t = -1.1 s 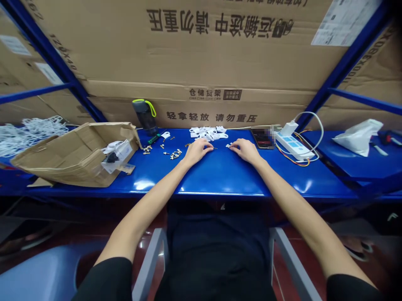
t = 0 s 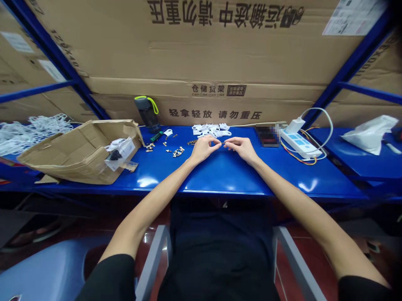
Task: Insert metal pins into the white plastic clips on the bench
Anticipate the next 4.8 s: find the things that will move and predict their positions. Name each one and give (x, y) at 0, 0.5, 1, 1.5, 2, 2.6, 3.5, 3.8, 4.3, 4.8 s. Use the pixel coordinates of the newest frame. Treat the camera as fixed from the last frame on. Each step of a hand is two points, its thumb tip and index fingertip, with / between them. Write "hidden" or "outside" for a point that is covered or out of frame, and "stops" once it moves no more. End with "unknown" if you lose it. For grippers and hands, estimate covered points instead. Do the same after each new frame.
small white plastic clip: (225, 145) (225, 143) (225, 144) (223, 147) (223, 147) (221, 148) (214, 158) (207, 156) stops
metal pin: (222, 144) (222, 143) (223, 144) (222, 147) (223, 147) (221, 148) (216, 159) (209, 156) stops
left hand: (221, 144)/(221, 145) (221, 143)/(221, 144) (222, 144)/(221, 145) (223, 146)/(222, 147) (223, 146)/(222, 147) (221, 149)/(220, 149) (205, 144)/(204, 147) (200, 137)/(199, 141) stops
right hand: (225, 144)/(224, 142) (225, 145)/(224, 142) (224, 146)/(224, 143) (222, 148)/(221, 146) (223, 147)/(223, 148) (221, 148)/(221, 150) (215, 159)/(216, 160) (210, 156)/(210, 157) (211, 155)/(211, 156) (212, 154)/(212, 155)

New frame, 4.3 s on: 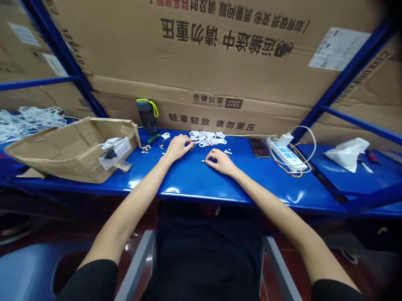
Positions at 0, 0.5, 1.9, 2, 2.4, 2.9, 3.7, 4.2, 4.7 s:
metal pin: hidden hidden (192, 148) (192, 148) (207, 149) (211, 151) (213, 153) (210, 150) (209, 147)
left hand: (194, 143)/(192, 146) (195, 144)/(193, 148) (190, 148)/(188, 149) (190, 148)/(189, 149) (203, 148)/(203, 149) (210, 151)/(209, 151) (212, 153)/(211, 152) (210, 149)/(209, 149) (207, 147)/(206, 147)
right hand: (206, 161)/(206, 162) (208, 160)/(207, 161) (232, 150)/(228, 150) (231, 150)/(228, 151) (213, 154)/(211, 151) (214, 151)/(214, 154) (214, 151)/(212, 154) (229, 146)/(225, 145) (231, 153)/(230, 152)

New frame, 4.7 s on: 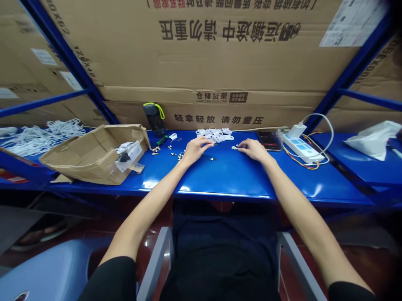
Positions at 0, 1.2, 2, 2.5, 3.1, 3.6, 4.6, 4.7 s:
small white plastic clip: (237, 148) (223, 147) stops
right hand: (239, 149)/(238, 148) (222, 150)/(222, 149) stops

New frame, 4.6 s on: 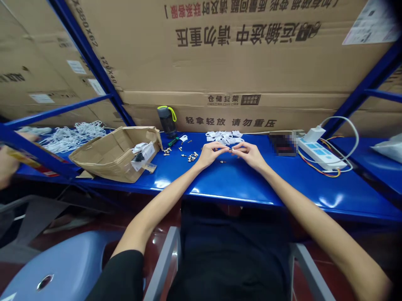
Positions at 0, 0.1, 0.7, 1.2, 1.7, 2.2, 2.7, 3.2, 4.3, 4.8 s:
small white plastic clip: (231, 150) (231, 150) (231, 150) (231, 150) (231, 151) (229, 153) (230, 153) (229, 153) (222, 160) (221, 159)
metal pin: (229, 150) (229, 150) (229, 150) (229, 150) (229, 150) (229, 153) (229, 153) (229, 153) (223, 160) (223, 160)
left hand: (230, 149)/(229, 149) (230, 149)/(229, 150) (230, 150)/(229, 151) (230, 149)/(229, 149) (229, 151)/(229, 152) (230, 153)/(229, 154) (229, 153)/(228, 154) (227, 152)/(227, 153) (221, 160)/(221, 160) (214, 153)/(215, 153)
right hand: (231, 152)/(232, 151) (230, 153)/(231, 151) (232, 151)/(232, 150) (231, 151)/(232, 150) (233, 151)/(232, 151) (231, 154)/(228, 154) (230, 152)/(229, 154) (230, 152)/(230, 155) (226, 159)/(224, 161) (237, 151)/(233, 151)

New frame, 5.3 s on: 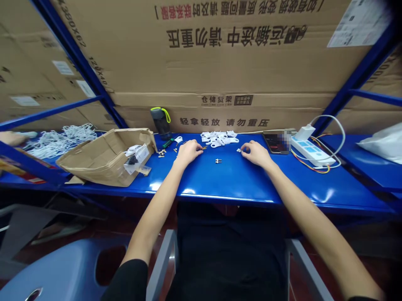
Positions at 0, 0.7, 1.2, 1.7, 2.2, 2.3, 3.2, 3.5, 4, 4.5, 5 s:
small white plastic clip: (239, 150) (238, 151) (238, 150) (238, 151) (239, 150) (239, 150) (232, 151) (228, 151) stops
metal pin: hidden hidden hidden hidden hidden hidden (216, 151) (221, 151) (225, 150) stops
left hand: (202, 151)/(202, 150) (203, 151)/(204, 149) (203, 148)/(204, 149) (207, 150)/(208, 150) (206, 150)/(207, 151) (207, 150)/(208, 151) (215, 152)/(214, 154) (217, 150)/(218, 151) (223, 148)/(224, 152) stops
right hand: (243, 152)/(241, 151) (242, 151)/(240, 151) (242, 151)/(240, 151) (241, 151)/(239, 152) (242, 150)/(240, 152) (242, 150)/(240, 152) (233, 151)/(231, 153) (229, 151)/(227, 153) stops

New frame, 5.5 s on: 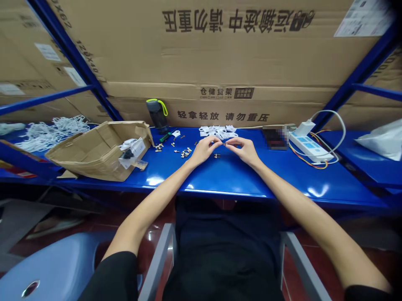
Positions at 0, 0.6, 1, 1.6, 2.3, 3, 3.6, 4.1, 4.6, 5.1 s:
small white plastic clip: (225, 144) (225, 144) (225, 144) (225, 145) (224, 146) (224, 146) (218, 151) stops
metal pin: (223, 144) (223, 144) (224, 144) (223, 145) (224, 146) (223, 146) (219, 151) stops
left hand: (222, 142)/(221, 145) (221, 145)/(222, 145) (222, 145)/(222, 145) (221, 145)/(222, 145) (224, 146)/(223, 147) (223, 145)/(222, 147) (217, 149)/(217, 151) (215, 152)/(215, 153) (205, 146)/(206, 144) (201, 145)/(202, 146)
right hand: (225, 145)/(225, 145) (225, 145)/(225, 145) (226, 145)/(226, 145) (226, 146)/(225, 146) (224, 146)/(223, 147) (224, 146)/(223, 148) (222, 151)/(220, 152) (220, 152)/(218, 154) (235, 141)/(233, 143) (241, 144)/(239, 143)

